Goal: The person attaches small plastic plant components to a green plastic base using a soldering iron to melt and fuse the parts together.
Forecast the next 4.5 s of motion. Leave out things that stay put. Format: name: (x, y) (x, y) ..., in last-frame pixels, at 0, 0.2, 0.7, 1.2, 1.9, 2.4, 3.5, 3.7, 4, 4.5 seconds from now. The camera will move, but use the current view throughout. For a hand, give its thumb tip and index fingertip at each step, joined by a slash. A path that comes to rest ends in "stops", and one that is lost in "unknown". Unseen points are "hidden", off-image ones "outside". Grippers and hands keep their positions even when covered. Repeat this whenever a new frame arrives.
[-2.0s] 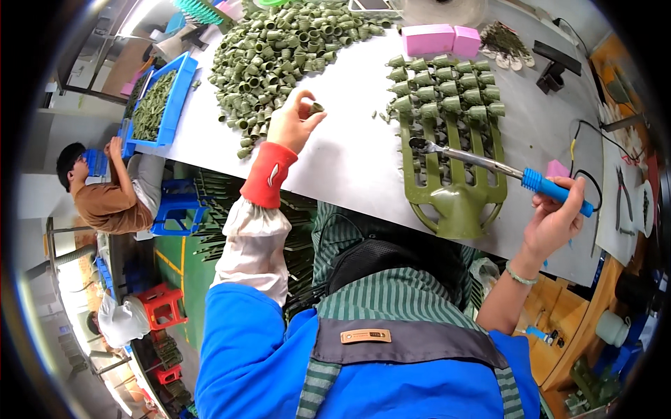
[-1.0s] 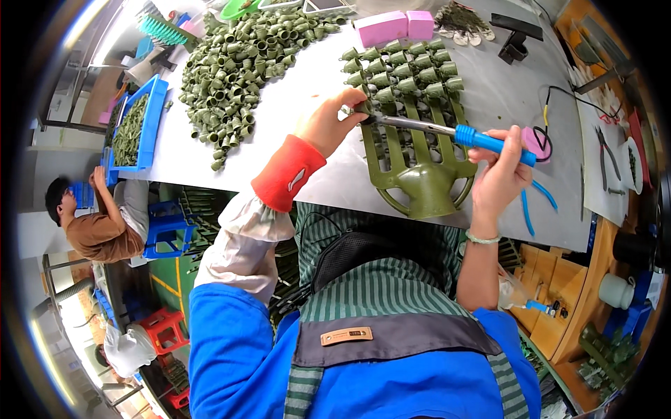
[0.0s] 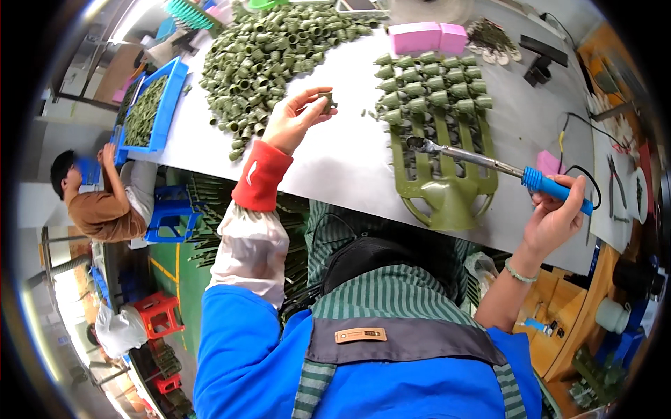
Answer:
soldering iron with blue handle: (505, 168) (524, 168) (519, 157) (526, 171) (541, 181) (553, 175) (548, 185) (546, 184) (546, 183) (540, 171)
small green plastic cup: (325, 102) (403, 100) (443, 113) stops
small green plastic cup: hidden hidden hidden hidden (341, 87) (488, 115) stops
small green plastic cup: hidden hidden hidden hidden hidden hidden hidden (290, 96) (387, 91) (468, 120)
left hand: (326, 104)/(331, 90) (398, 113)/(405, 91) (439, 119)/(445, 103) (440, 114)/(446, 97) (346, 93)/(348, 75) (483, 120)/(486, 104) (271, 106)/(273, 97) (292, 97)/(293, 87) (380, 101)/(386, 80) (462, 124)/(468, 110)
right hand: (582, 182)/(557, 183) (592, 188)/(569, 187) (577, 176)/(558, 174) (591, 189)/(570, 188) (606, 202)/(583, 202) (605, 200)/(586, 194) (608, 206)/(590, 206) (609, 206)/(591, 204) (610, 205)/(588, 205) (593, 191)/(577, 188)

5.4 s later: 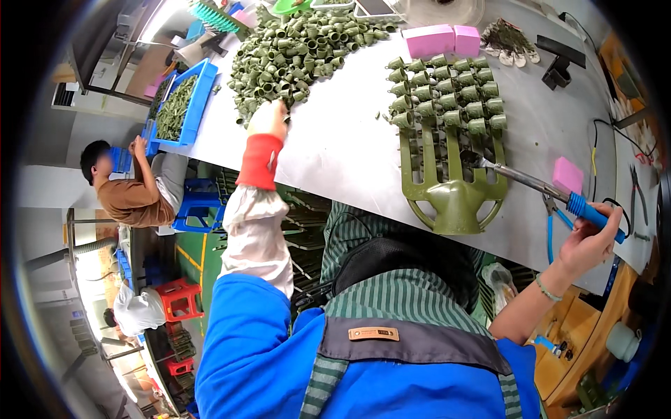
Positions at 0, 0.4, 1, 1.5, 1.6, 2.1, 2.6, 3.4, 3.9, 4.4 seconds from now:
soldering iron with blue handle: (551, 191) (547, 189) (529, 181) (512, 167) (510, 165) (516, 185) (513, 186) (510, 183) (506, 176) (495, 170)
small green plastic cup: hidden (305, 117) (413, 117) (435, 124) (435, 124) (422, 120) stops
small green plastic cup: hidden hidden hidden hidden hidden hidden (317, 117) (324, 132) (402, 132) (410, 132)
left hand: (286, 113)/(290, 108) (309, 122)/(305, 113) (412, 128)/(419, 106) (431, 130)/(437, 115) (431, 129)/(436, 115) (330, 83)/(327, 79) (313, 124)/(315, 111) (331, 135)/(329, 125) (399, 145)/(407, 123) (409, 142)/(412, 124)
right hand: (620, 212)/(599, 211) (618, 208)/(597, 208) (600, 200)/(575, 199) (577, 185)/(556, 182) (574, 183)/(554, 181) (594, 198)/(568, 201) (593, 198)/(566, 202) (593, 194)/(566, 197) (582, 190)/(556, 191) (562, 181)/(539, 183)

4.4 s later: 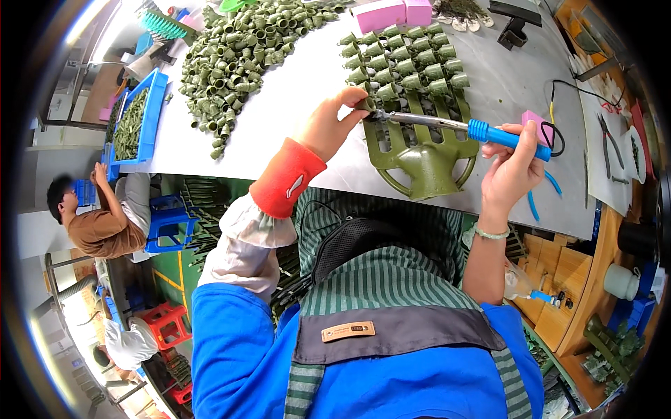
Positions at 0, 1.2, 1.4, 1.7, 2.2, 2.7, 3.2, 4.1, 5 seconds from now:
soldering iron with blue handle: (459, 126) (467, 142) (473, 143) (486, 143) (512, 140) (503, 130) (515, 148) (538, 155) (539, 144)
small green plastic cup: hidden hidden hidden (268, 100) (402, 93) (413, 97) stops
small green plastic cup: hidden hidden hidden hidden (260, 130) (260, 130) (260, 130) (354, 80) (457, 96)
left hand: (365, 115)/(365, 96) (264, 125)/(259, 114) (278, 118)/(268, 109) (277, 107)/(273, 95) (398, 105)/(408, 83) (410, 107)/(416, 89) (364, 83)/(364, 69) (348, 95)/(352, 74) (454, 102)/(457, 87)
right hand: (530, 125)/(507, 131) (557, 130)/(530, 141) (562, 135)/(536, 145) (573, 141)/(547, 147) (586, 150)/(563, 153) (568, 140)/(546, 142) (590, 157)/(568, 160) (610, 172)/(586, 174) (599, 162)/(580, 160)

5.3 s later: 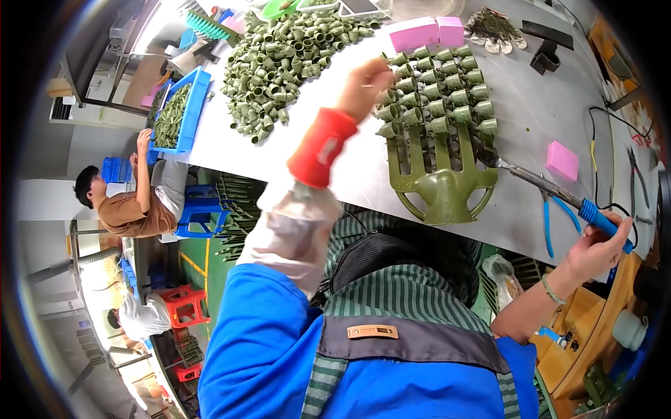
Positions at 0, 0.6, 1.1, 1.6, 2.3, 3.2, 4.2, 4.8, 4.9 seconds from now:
soldering iron with blue handle: (563, 195) (560, 194) (552, 181) (547, 179) (550, 200) (537, 190) (511, 176) (497, 169) (501, 174)
small green plastic cup: hidden (327, 93) (464, 129) stops
small green plastic cup: hidden hidden hidden hidden hidden (311, 107) (406, 128) (412, 132) (410, 133)
left hand: (383, 81)/(382, 76) (329, 106)/(328, 88) (460, 136)/(468, 117) (458, 136)/(468, 121) (260, 124)/(252, 97) (326, 122)/(327, 112) (402, 137)/(412, 116) (412, 143)/(417, 125) (412, 143)/(417, 126)
right hand: (627, 221)/(609, 218) (628, 216)/(604, 215) (616, 201)/(594, 200) (610, 198)/(589, 197) (622, 211)/(597, 214) (623, 205)/(594, 210) (592, 188)/(565, 193) (569, 181)/(543, 184) (576, 187)/(549, 191)

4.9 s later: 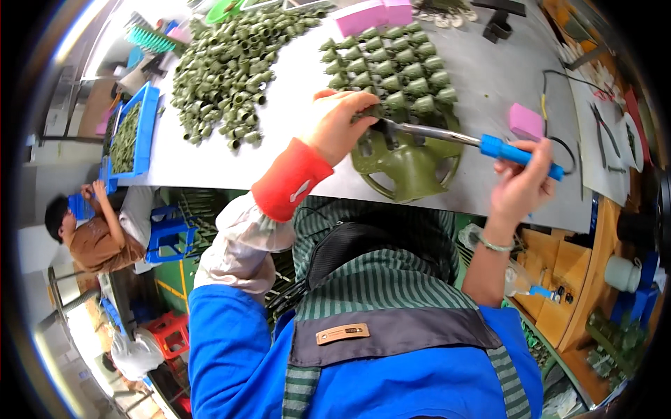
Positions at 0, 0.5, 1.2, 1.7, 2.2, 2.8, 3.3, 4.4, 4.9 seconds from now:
soldering iron with blue handle: (469, 140) (477, 158) (476, 156) (467, 151) (445, 144) (461, 163) (483, 161) (502, 149) (508, 164)
small green plastic cup: hidden hidden (278, 130) (336, 131) (353, 130) stops
small green plastic cup: hidden hidden hidden hidden hidden hidden (256, 118) (400, 117) (404, 119)
left hand: (373, 122)/(376, 104) (265, 129)/(252, 126) (279, 136)/(281, 124) (335, 144)/(336, 120) (351, 139)/(356, 120) (238, 133)/(232, 124) (255, 121)/(257, 109) (401, 125)/(405, 108) (252, 123)/(244, 124)
right hand: (547, 144)/(519, 151) (566, 151)/(539, 160) (570, 153)/(539, 161) (558, 148)/(530, 156) (525, 139)/(498, 146) (551, 149)/(524, 160) (576, 157)/(546, 164) (578, 153)/(553, 159) (593, 165)/(567, 170)

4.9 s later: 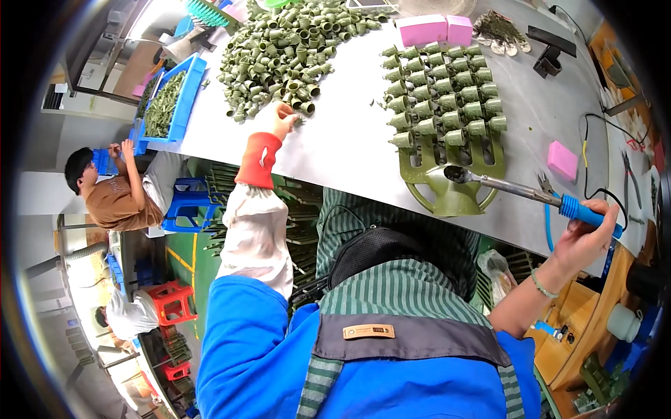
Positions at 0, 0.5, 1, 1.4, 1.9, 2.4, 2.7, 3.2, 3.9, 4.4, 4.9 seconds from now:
soldering iron with blue handle: (541, 196) (547, 200) (573, 203) (569, 197) (564, 191) (564, 211) (560, 205) (524, 178) (517, 172) (535, 188) (545, 199)
small green plastic cup: (296, 118) (300, 124) (458, 126) (501, 140) (495, 137) (502, 142) stops
small green plastic cup: hidden hidden hidden hidden hidden hidden (307, 100) (418, 133) (424, 139) (428, 145) (428, 145)
small green plastic cup: hidden hidden hidden hidden hidden hidden hidden hidden hidden (326, 68) (333, 80)
left hand: (298, 113)/(290, 114) (308, 128)/(306, 120) (447, 137)/(465, 118) (493, 144)/(502, 127) (491, 144)/(498, 130) (305, 104)/(310, 94) (316, 105)/(317, 93) (415, 147)/(424, 127) (428, 150)/(433, 135) (325, 83)/(329, 73) (336, 90)/(335, 77)
right hand: (617, 209)/(593, 210) (619, 214)/(595, 217) (634, 232)/(612, 229) (623, 224)/(604, 219) (619, 216)/(601, 212) (626, 232)/(607, 231) (625, 226)/(603, 224) (598, 184)/(573, 188) (584, 177)/(560, 180) (613, 190)/(590, 197) (623, 208)/(597, 211)

